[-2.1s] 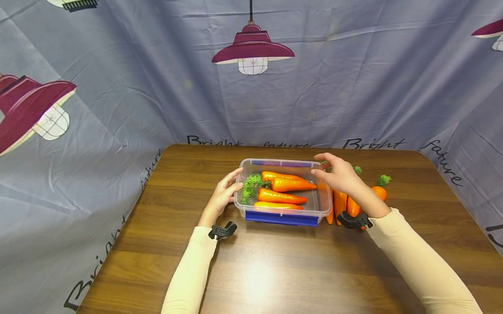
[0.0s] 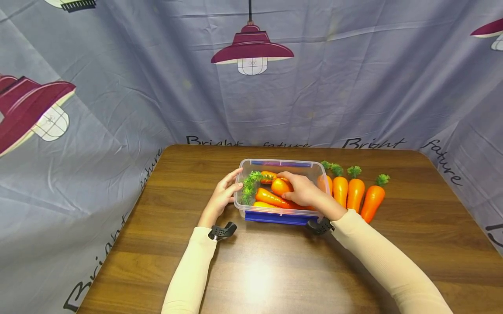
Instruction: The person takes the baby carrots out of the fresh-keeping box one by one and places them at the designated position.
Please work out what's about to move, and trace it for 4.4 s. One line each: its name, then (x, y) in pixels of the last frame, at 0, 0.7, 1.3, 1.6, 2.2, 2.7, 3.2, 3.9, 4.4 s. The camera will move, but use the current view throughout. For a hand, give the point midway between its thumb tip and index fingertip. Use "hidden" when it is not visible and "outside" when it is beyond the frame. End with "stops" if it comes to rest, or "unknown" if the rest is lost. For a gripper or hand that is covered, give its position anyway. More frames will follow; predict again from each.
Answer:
orange carrot with green top: (287, 191) (312, 172) (344, 174) (355, 176) (391, 195) (393, 206) (388, 206) stops
right hand: (284, 186) (316, 155) (350, 156) (362, 161) (399, 182) (406, 194) stops

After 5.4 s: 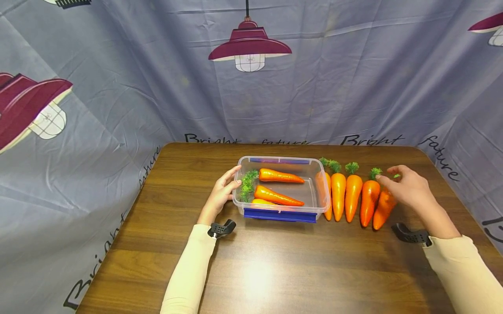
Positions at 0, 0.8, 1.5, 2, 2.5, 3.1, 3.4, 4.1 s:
orange carrot with green top: (274, 197) (274, 197) (274, 196) (272, 195) (272, 195) (272, 194) (273, 193) (280, 185)
right hand: (390, 174) (304, 164) (273, 185) (271, 194) (270, 193) (270, 192) (271, 190) (280, 181)

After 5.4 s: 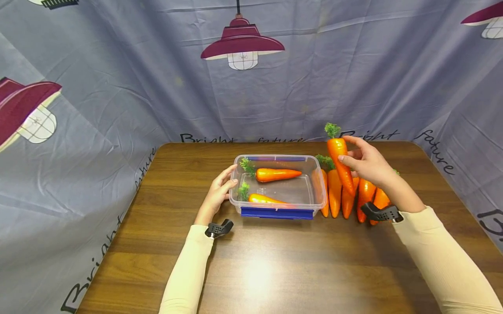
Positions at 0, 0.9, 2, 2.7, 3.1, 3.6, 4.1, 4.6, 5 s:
orange carrot with green top: (341, 161) (402, 194) (398, 207) (395, 205) stops
right hand: (346, 146) (412, 179) (416, 195) (417, 195) (428, 185) (385, 162) (317, 154) (278, 172) (265, 186)

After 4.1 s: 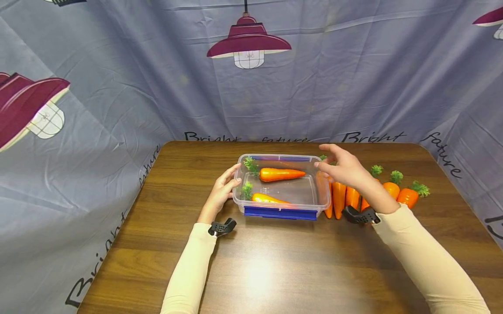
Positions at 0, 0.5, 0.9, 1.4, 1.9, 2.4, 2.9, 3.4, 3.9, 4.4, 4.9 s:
orange carrot with green top: (268, 200) (268, 200) (268, 200) (266, 199) (267, 200) (268, 198) (273, 193) (295, 173) (333, 164) (378, 178) (409, 193)
right hand: (322, 155) (282, 172) (269, 186) (267, 195) (268, 198) (268, 197) (272, 189) (296, 161) (340, 149) (383, 163) (416, 178)

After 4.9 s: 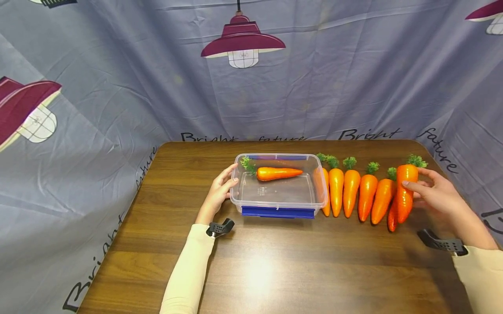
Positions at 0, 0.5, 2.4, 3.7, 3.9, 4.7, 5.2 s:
orange carrot with green top: (406, 190) (420, 202) (420, 208) stops
right hand: (413, 174) (434, 190) (454, 195) (315, 154) (297, 158) (270, 173) (268, 177)

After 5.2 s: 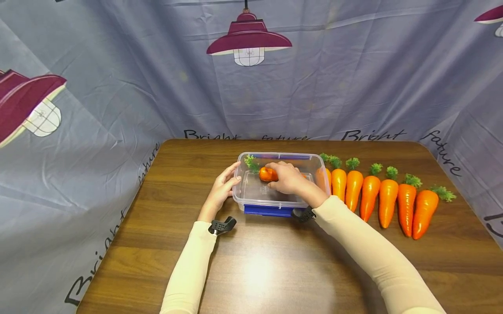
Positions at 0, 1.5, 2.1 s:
orange carrot with green top: (277, 175) (285, 182) hidden
right hand: (271, 176) (281, 173) unknown

